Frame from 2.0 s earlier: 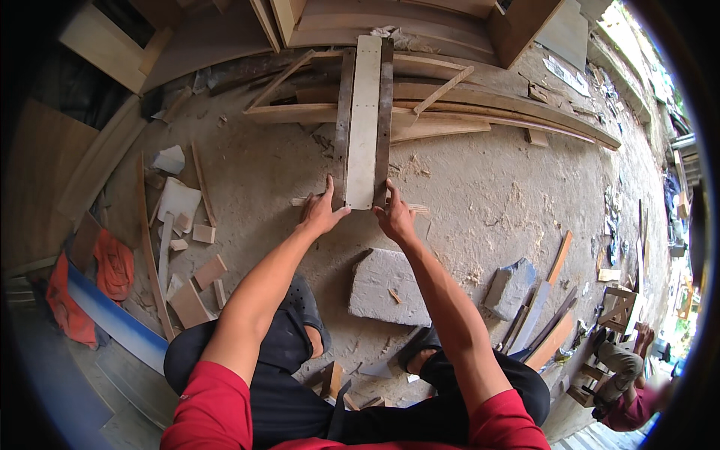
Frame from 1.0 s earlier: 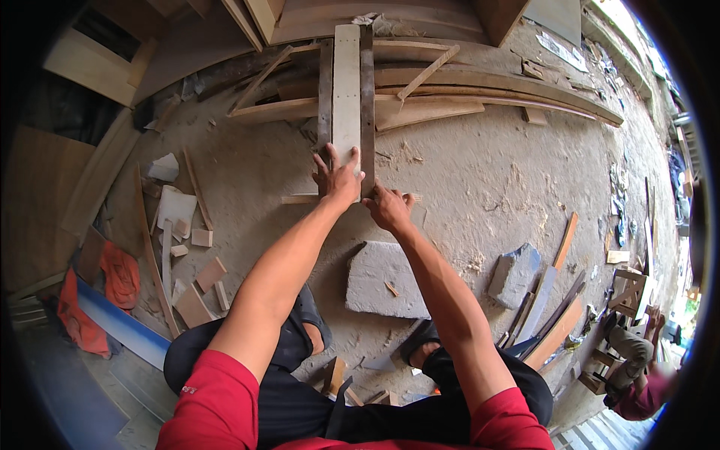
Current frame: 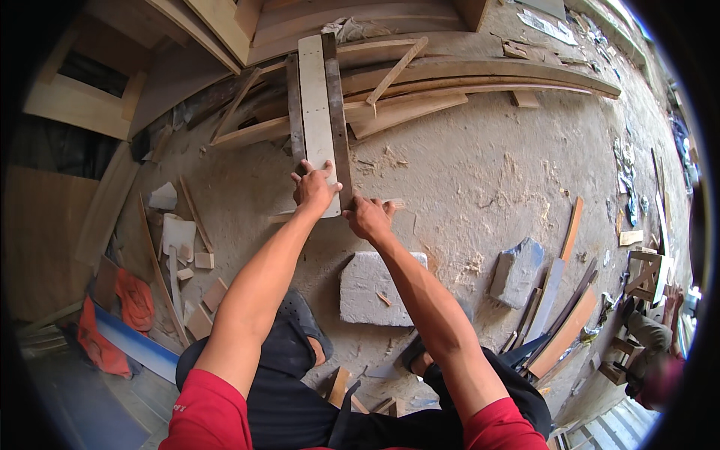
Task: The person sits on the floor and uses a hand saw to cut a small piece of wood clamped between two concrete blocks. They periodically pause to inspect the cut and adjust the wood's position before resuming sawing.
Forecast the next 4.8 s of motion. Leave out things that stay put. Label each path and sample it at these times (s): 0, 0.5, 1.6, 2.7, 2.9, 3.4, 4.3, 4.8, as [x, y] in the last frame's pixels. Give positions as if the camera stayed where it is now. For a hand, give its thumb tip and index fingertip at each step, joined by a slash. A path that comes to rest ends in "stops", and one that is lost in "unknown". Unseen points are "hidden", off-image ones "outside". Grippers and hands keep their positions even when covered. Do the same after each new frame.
right hand: [346, 216]/[357, 194] [347, 215]/[357, 204] [334, 160]/[341, 167] [367, 180]/[371, 138] [378, 172]/[380, 131] [357, 153]/[364, 111] [335, 101]/[352, 84] [337, 101]/[353, 85]

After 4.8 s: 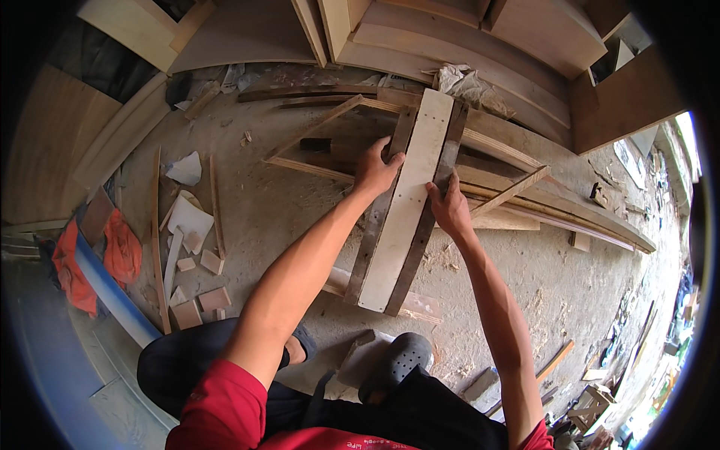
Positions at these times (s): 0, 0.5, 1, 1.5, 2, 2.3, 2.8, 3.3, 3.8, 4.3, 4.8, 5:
left hand: [402, 155]/[388, 137] [401, 149]/[384, 135] [402, 107]/[399, 94] [407, 111]/[403, 106] [414, 114]/[409, 111] [418, 113]/[414, 105] [417, 107]/[411, 102] [420, 108]/[415, 104] [414, 112]/[417, 106] stops
right hand: [431, 184]/[451, 168] [426, 182]/[456, 165] [423, 183]/[451, 166] [424, 185]/[450, 167] [431, 188]/[468, 166] [397, 269]/[402, 275] [349, 295]/[348, 293] [352, 296]/[352, 293] [354, 300]/[355, 296] stops

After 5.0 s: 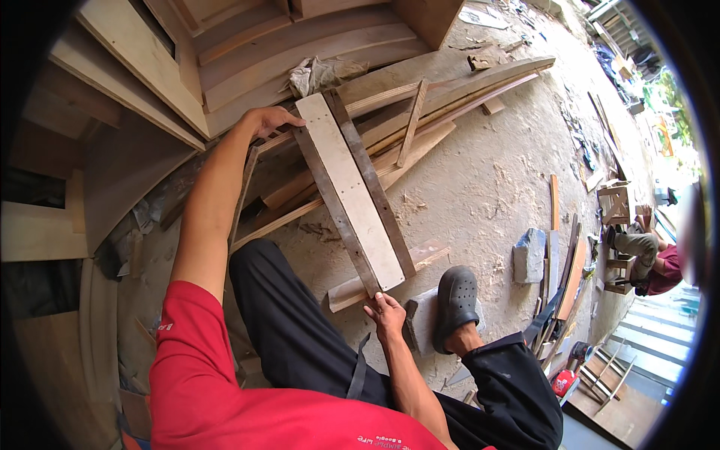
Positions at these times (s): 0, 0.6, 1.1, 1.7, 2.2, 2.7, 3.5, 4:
dark wooden strip: [333, 205] [332, 205] [334, 205] [326, 202] [307, 218] [336, 248] [401, 270] [403, 263]
left hand: [303, 123]/[301, 124] [318, 116]/[307, 125] [324, 107]/[299, 125] [308, 100]/[289, 126] [232, 107]/[262, 144] [210, 174]/[282, 204] [356, 191]/[381, 214] [358, 178]/[410, 179]
right hand: [379, 293]/[376, 294] [378, 294]/[376, 294] [378, 294]/[376, 295] [377, 294]/[376, 294] [393, 271]/[397, 285] [321, 278]/[339, 219] [383, 293]/[395, 253] [385, 291]/[418, 254]

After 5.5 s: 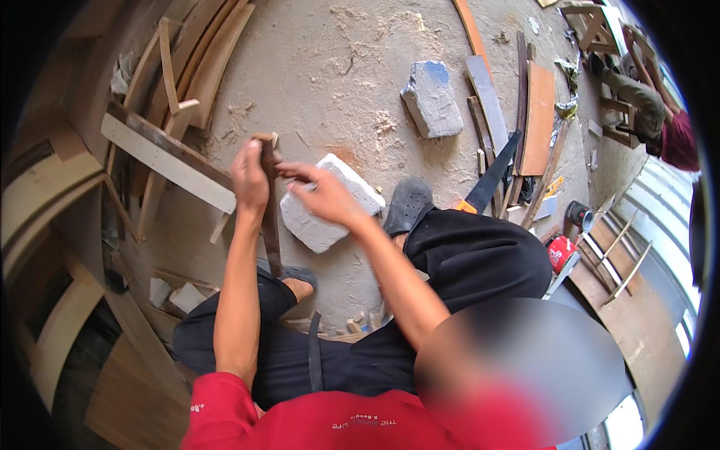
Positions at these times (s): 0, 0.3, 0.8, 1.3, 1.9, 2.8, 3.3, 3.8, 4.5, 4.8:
dark wooden strip: [270, 214] [282, 205] [278, 255] [281, 294] [312, 305] [295, 312] [299, 303] [302, 290] [347, 304] [343, 277]
hand saw with yellow-orange handle: [486, 186] [486, 186] [486, 186] [486, 186] [486, 186] [479, 176] [488, 182] [538, 234] [457, 235] [444, 201]
left hand: [252, 142]/[271, 151] [332, 144]/[333, 146] [338, 198]/[331, 191] [353, 248]/[340, 226] [415, 275]/[407, 247] [373, 258]/[358, 245] [387, 247]/[367, 239] [399, 243]/[391, 233] [427, 265]/[419, 228] [415, 247]/[395, 219]
right hand: [292, 186]/[282, 167] [374, 145]/[371, 141] [368, 170]/[367, 166] [412, 188]/[413, 179] [489, 187]/[491, 178] [442, 214]/[452, 201] [456, 198]/[466, 187] [538, 246]/[538, 242] [442, 273]/[449, 253] [419, 238]/[430, 221]

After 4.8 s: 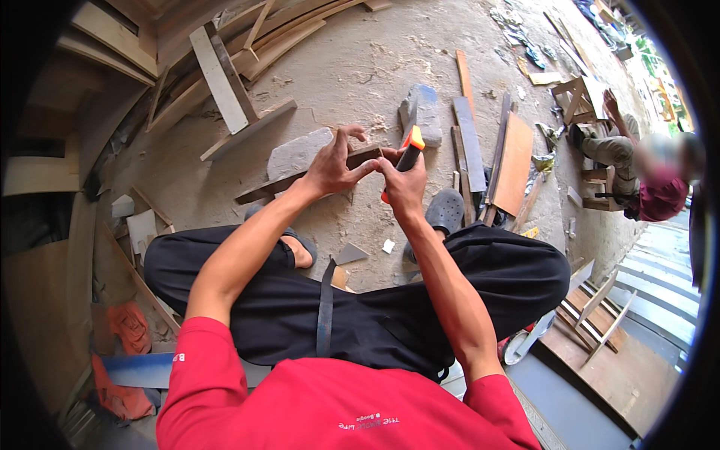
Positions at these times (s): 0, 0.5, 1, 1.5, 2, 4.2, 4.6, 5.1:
hand saw with yellow-orange handle: [409, 135] [407, 154] [419, 164] [379, 155] [390, 163] [378, 192] [377, 185] [384, 188]
left hand: [377, 166]/[366, 134] [348, 177]/[347, 156] [341, 179]/[335, 151] [325, 185]/[312, 161] [344, 182]/[334, 167] [346, 151]/[341, 155] stops
right hand: [382, 159]/[395, 153] [384, 182]/[392, 174] [404, 196]/[415, 203] [390, 172]/[387, 179] [393, 191]/[392, 200] [388, 228]/[393, 230] [389, 219]/[394, 220] [397, 222]/[401, 224]

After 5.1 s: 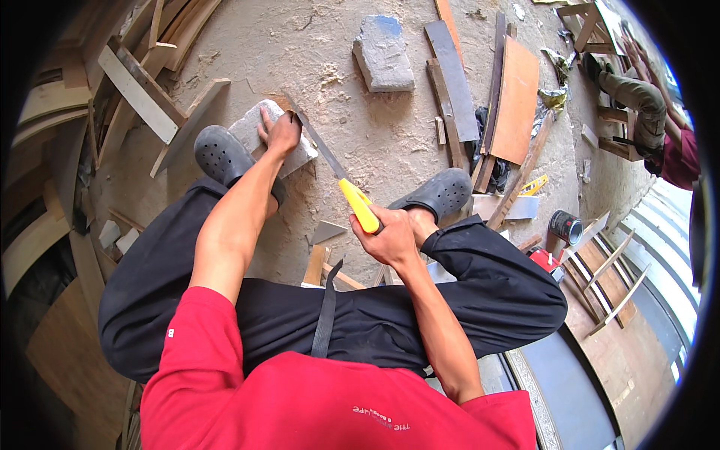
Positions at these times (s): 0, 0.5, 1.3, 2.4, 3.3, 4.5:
hand saw with yellow-orange handle: [335, 169] [336, 178] [322, 157] [323, 159] [331, 162] [320, 157]
right hand: [354, 219]/[361, 216] [355, 228]/[363, 228] [341, 212]/[348, 209] [345, 208]/[350, 206] [351, 210]/[356, 206] [340, 210]/[346, 207]

